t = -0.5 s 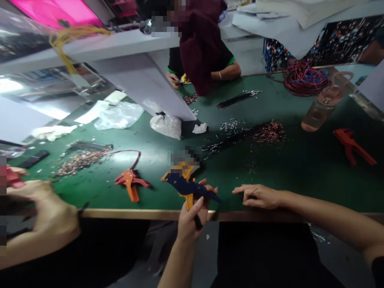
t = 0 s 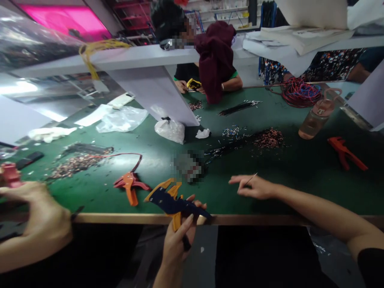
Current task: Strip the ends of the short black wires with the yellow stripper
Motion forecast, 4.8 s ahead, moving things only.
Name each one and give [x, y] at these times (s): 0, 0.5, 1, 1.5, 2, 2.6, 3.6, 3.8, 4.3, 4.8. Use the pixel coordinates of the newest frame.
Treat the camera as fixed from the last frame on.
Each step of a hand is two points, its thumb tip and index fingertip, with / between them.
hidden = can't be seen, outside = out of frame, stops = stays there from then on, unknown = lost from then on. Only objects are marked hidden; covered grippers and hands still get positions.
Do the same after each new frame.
yellow and blue wire stripper: [172, 205] [198, 196] [213, 182] [256, 160] [259, 165] [264, 171] [254, 161] [256, 165] [254, 163] [259, 166]
short black wire: [248, 181] [268, 148] [264, 158] [299, 156] [302, 160] [299, 161] [296, 163] [296, 162] [291, 165] [288, 168]
left hand: [190, 214]/[189, 200] [208, 218]/[212, 194] [218, 207]/[224, 187] [255, 176]/[264, 170] [254, 177]/[266, 176] [258, 185]/[267, 184] [258, 180]/[263, 176] [259, 184]/[264, 176] [258, 185]/[266, 173] [263, 187]/[268, 175]
right hand: [239, 194]/[242, 196] [257, 153]/[260, 157] [255, 166]/[259, 169] [285, 156]/[282, 163] [286, 162]/[284, 166] [283, 162]/[281, 168] [283, 161]/[283, 168] [283, 162]/[283, 168] [275, 168]/[275, 175] [274, 171]/[273, 175]

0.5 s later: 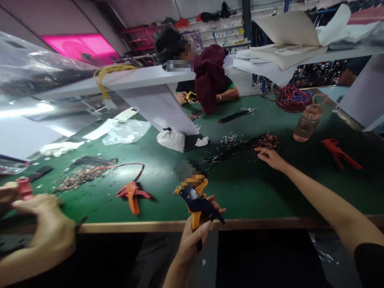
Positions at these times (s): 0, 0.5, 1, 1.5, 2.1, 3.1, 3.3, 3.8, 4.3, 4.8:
yellow and blue wire stripper: [196, 201] [210, 186] [251, 163] [255, 168] [259, 174] [249, 165] [252, 168] [249, 167] [254, 169] [254, 169]
short black wire: [264, 152] [260, 162] [293, 158] [296, 162] [292, 163] [290, 164] [290, 163] [285, 167] [282, 170] [293, 170]
left hand: [206, 221]/[209, 199] [215, 210]/[221, 191] [250, 179]/[259, 173] [250, 180]/[262, 179] [254, 187]/[263, 186] [254, 182]/[259, 179] [255, 186]/[260, 179] [254, 187]/[261, 176] [258, 189]/[264, 178] [259, 190]/[263, 177]
right hand: [253, 157]/[256, 161] [252, 170]/[256, 172] [279, 158]/[278, 165] [280, 164]/[279, 168] [277, 164]/[276, 170] [277, 164]/[278, 170] [277, 164]/[278, 171] [270, 170]/[271, 177] [269, 173]/[268, 178] [277, 171]/[274, 174]

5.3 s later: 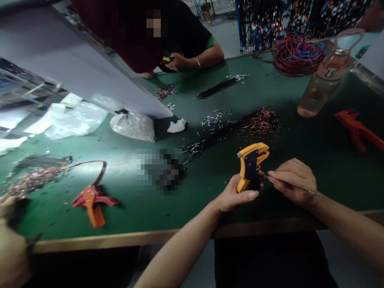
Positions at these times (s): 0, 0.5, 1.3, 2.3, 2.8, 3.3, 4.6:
yellow and blue wire stripper: [251, 166] [251, 167] [249, 167] [253, 170] [253, 170] [252, 173] [240, 159]
short black wire: [294, 186] [298, 183] [293, 186] [292, 153] [290, 155] [290, 153] [271, 176]
left hand: [257, 195]/[264, 178] [258, 193]/[262, 178] [261, 190]/[252, 192] [253, 204]/[267, 181] [256, 200]/[264, 186] [262, 197]/[256, 195] [253, 188]/[257, 172]
right hand: [270, 177]/[263, 177] [272, 176]/[263, 176] [269, 179]/[265, 180] [279, 155]/[279, 159] [276, 157]/[276, 162] [275, 157]/[276, 162] [254, 167]/[250, 171]

